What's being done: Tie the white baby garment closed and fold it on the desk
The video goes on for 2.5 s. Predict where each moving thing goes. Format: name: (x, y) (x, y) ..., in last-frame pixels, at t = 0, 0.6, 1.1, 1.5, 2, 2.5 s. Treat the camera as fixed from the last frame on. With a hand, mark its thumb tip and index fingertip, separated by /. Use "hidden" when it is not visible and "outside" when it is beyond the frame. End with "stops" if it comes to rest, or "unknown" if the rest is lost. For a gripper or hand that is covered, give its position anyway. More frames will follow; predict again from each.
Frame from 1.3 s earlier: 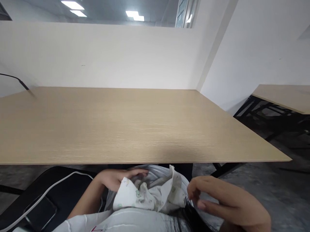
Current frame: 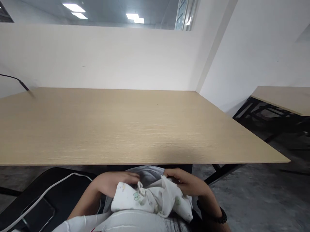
white patterned baby garment: (152, 197) (153, 198) (153, 157) (151, 134) stops
left hand: (135, 207)/(140, 200) (111, 200)/(115, 190) (119, 129)/(105, 139) (136, 114)/(132, 114) (148, 124)/(147, 125) (148, 123)/(148, 123)
right hand: (165, 186)/(166, 187) (183, 190)/(178, 181) (191, 132)/(198, 139) (164, 114)/(166, 114) (152, 129)/(158, 127) (153, 123)/(155, 124)

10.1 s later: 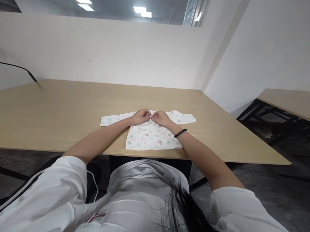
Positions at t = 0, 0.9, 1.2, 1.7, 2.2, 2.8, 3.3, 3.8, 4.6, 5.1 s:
left hand: (150, 119)/(151, 117) (150, 117)/(150, 119) (149, 117)/(150, 118) (150, 117)/(149, 119) (153, 124)/(152, 125) (153, 126)/(151, 125) (152, 124)/(150, 126) (151, 124)/(148, 123) (153, 130)/(148, 130) (152, 134)/(152, 132)
right hand: (152, 119)/(152, 120) (151, 122)/(151, 118) (151, 121)/(152, 120) (151, 125)/(157, 125) (157, 124)/(159, 125) (156, 124)/(157, 126) (154, 126)/(155, 126) (155, 125)/(155, 124) (157, 132)/(162, 130) (158, 133)/(159, 132)

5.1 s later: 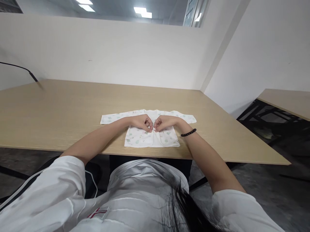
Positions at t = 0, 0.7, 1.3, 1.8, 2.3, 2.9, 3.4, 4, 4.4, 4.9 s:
white patterned baby garment: (152, 129) (152, 129) (152, 129) (152, 128) (152, 128) (152, 127) (154, 113) (153, 115) stops
right hand: (157, 133)/(159, 132) (156, 132)/(156, 133) (154, 134)/(156, 132) (153, 131)/(160, 127) (179, 117)/(179, 117) (185, 115)/(181, 115) (189, 113)/(188, 114) (193, 124)/(194, 120) (179, 105)/(176, 95) (168, 108)/(167, 104)

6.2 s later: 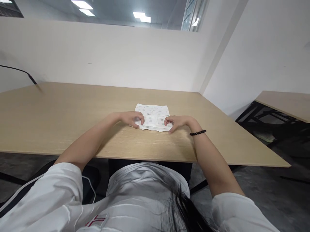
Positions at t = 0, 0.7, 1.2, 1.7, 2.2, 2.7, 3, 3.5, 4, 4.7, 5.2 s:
white patterned baby garment: (152, 118) (151, 114) (151, 117) (152, 123) (151, 119) (151, 120) (151, 120) (151, 120) (150, 120) (149, 131) (151, 141)
left hand: (139, 129)/(143, 126) (134, 124)/(141, 119) (135, 123)/(140, 121) (135, 125)/(137, 125) (136, 116)/(136, 113) (135, 116)/(136, 115) (136, 115)/(135, 115) (139, 107)/(141, 105) (151, 120)/(147, 113) (135, 123)/(134, 118) (153, 147)/(154, 137)
right hand: (170, 134)/(166, 127) (164, 117)/(161, 116) (167, 125)/(164, 122) (173, 130)/(172, 130) (166, 118)/(167, 116) (167, 118)/(165, 120) (168, 116)/(166, 116) (168, 108)/(167, 107) (153, 117)/(157, 112) (167, 127)/(166, 122) (158, 142)/(152, 139)

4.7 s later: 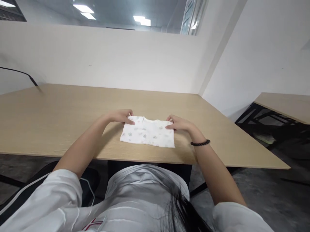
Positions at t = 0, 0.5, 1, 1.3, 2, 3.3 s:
white patterned baby garment: (148, 132) (151, 143) (147, 173) (150, 182) (159, 178) (154, 181)
left hand: (135, 125)/(133, 119) (152, 148)/(154, 138) (151, 188)/(150, 188) (153, 179)/(151, 181) (149, 178)/(158, 180) (150, 176)/(150, 175)
right hand: (167, 129)/(166, 124) (157, 143)/(151, 140) (153, 187)/(153, 188) (154, 181)/(154, 182) (170, 172)/(171, 173) (181, 186)/(180, 185)

